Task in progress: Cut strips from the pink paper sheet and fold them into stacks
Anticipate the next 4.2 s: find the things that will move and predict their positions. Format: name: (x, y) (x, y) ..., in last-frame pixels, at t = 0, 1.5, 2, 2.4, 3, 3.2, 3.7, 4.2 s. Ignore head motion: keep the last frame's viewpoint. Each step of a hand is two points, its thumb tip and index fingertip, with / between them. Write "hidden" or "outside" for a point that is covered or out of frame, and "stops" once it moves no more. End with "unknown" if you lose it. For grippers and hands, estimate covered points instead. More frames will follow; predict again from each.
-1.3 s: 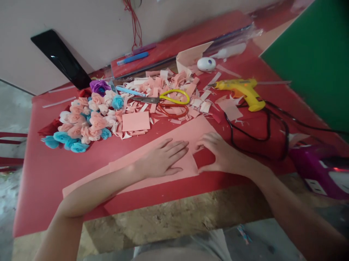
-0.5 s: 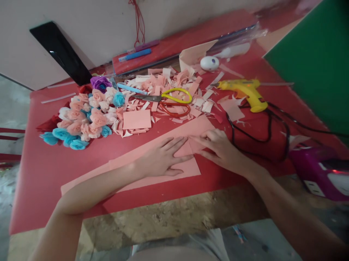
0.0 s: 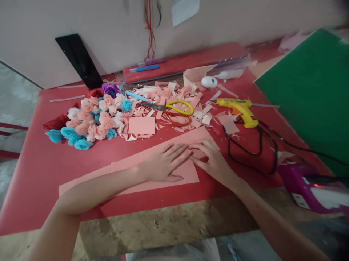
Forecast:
short pink paper strip: (155, 173) (162, 163) (176, 132) (182, 132) (172, 155) (163, 152) (157, 154) (156, 154)
left hand: (185, 181)/(190, 152) (174, 158)/(163, 161) (156, 145)/(174, 130) (150, 157)/(181, 151) unknown
right hand: (190, 155)/(189, 150) (191, 144)/(195, 145) (205, 81)/(204, 84) (186, 78)/(187, 81) (175, 115)/(174, 120) (163, 125)/(163, 129) (152, 120)/(149, 120) (167, 143)/(173, 143)

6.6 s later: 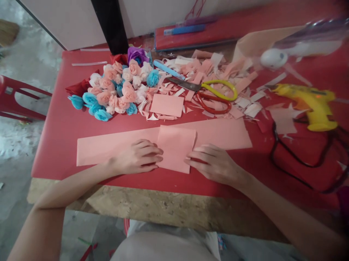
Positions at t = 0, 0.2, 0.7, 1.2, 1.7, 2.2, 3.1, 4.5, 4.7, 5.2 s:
short pink paper strip: (176, 149) (176, 149) (175, 149) (174, 149) (172, 150) (174, 150) (181, 123) (190, 120) (190, 120) (186, 124)
left hand: (158, 165)/(161, 160) (159, 165)/(161, 161) (157, 167)/(161, 165) (158, 170)/(159, 168) (156, 168)/(162, 167) (156, 169)/(162, 168) (158, 148)/(162, 115) (171, 114)/(152, 140) (162, 102)/(162, 117) (156, 101)/(171, 93)
right hand: (195, 157)/(185, 162) (195, 158)/(185, 162) (194, 161)/(184, 164) (185, 154)/(181, 160) (174, 151)/(180, 157) (177, 137)/(175, 128) (189, 124)/(194, 120) (212, 115)/(209, 106) (209, 114)/(206, 105) (206, 119)/(203, 106)

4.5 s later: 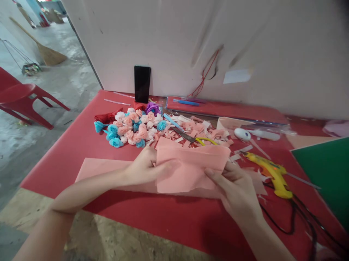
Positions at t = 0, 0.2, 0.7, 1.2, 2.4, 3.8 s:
short pink paper strip: (190, 167) (189, 167) (187, 170) (187, 171) (175, 198) (182, 198)
left hand: (180, 162)/(161, 175) (176, 154)/(172, 160) (172, 152)/(181, 149) (167, 147)/(184, 146) (183, 180)/(179, 183) (188, 188)/(174, 195)
right hand: (204, 168)/(202, 160) (202, 167)/(200, 158) (200, 169)/(198, 159) (200, 168)/(197, 159) (199, 190)/(202, 201) (188, 176)/(184, 183)

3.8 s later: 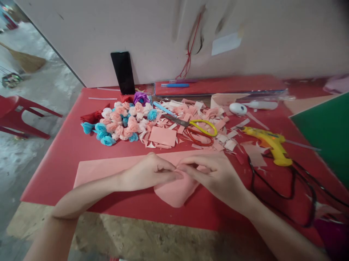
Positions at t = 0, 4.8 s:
short pink paper strip: (177, 187) (178, 154)
left hand: (182, 175)/(169, 185) (173, 153)/(172, 151)
right hand: (180, 163)/(177, 172) (196, 151)/(185, 142)

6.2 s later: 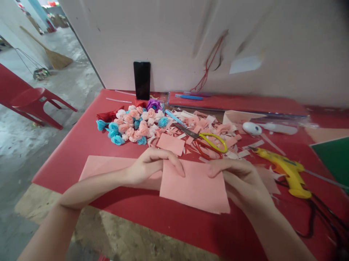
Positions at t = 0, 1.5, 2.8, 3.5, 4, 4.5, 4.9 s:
short pink paper strip: (194, 186) (187, 196) (184, 193) (186, 196) (192, 197) (210, 178) (198, 153)
small pink paper scrap: hidden hidden hidden hidden hidden (171, 187) (160, 150)
left hand: (172, 163)/(183, 179) (189, 170)/(192, 182) (191, 179)/(183, 185) (194, 184)/(185, 188) (195, 183)/(169, 183) (197, 176)/(175, 189) (175, 137)/(164, 153)
right hand: (213, 168)/(206, 176) (200, 181)/(207, 196) (216, 162)/(214, 170) (194, 173)/(189, 181) (197, 167)/(193, 177) (220, 155)/(215, 162) (209, 140)/(206, 145)

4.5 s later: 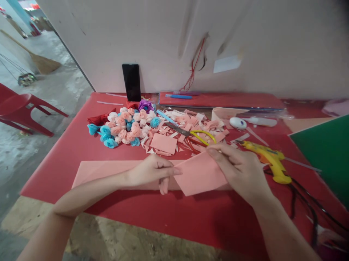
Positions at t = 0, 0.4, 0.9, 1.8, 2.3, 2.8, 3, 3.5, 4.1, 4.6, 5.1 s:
short pink paper strip: (200, 173) (190, 150) (177, 147) stops
long pink paper strip: (153, 176) (153, 176) (153, 176) (157, 181) (156, 186) (148, 200) (144, 194) (142, 177) (144, 180) (149, 184) (144, 183)
small pink paper scrap: (164, 186) (151, 150) hidden hidden hidden hidden hidden hidden hidden hidden hidden
left hand: (187, 172)/(168, 186) (165, 136)/(155, 152) (171, 182)/(170, 185) (143, 185)/(149, 172) (126, 178)/(137, 177) (127, 165)/(123, 169) (149, 180)/(152, 176) (153, 167)/(154, 167) (153, 175)/(154, 168) (147, 185)/(150, 184) (156, 190)/(162, 183)
right hand: (207, 150)/(203, 157) (198, 137)/(196, 142) (190, 151)/(186, 145) (200, 188)/(193, 185) (216, 198)/(203, 193) (201, 179)/(198, 181) (195, 178)/(192, 181) (197, 173)/(192, 173) (200, 173)/(197, 176) (197, 198)/(197, 203) (195, 138)/(189, 131)

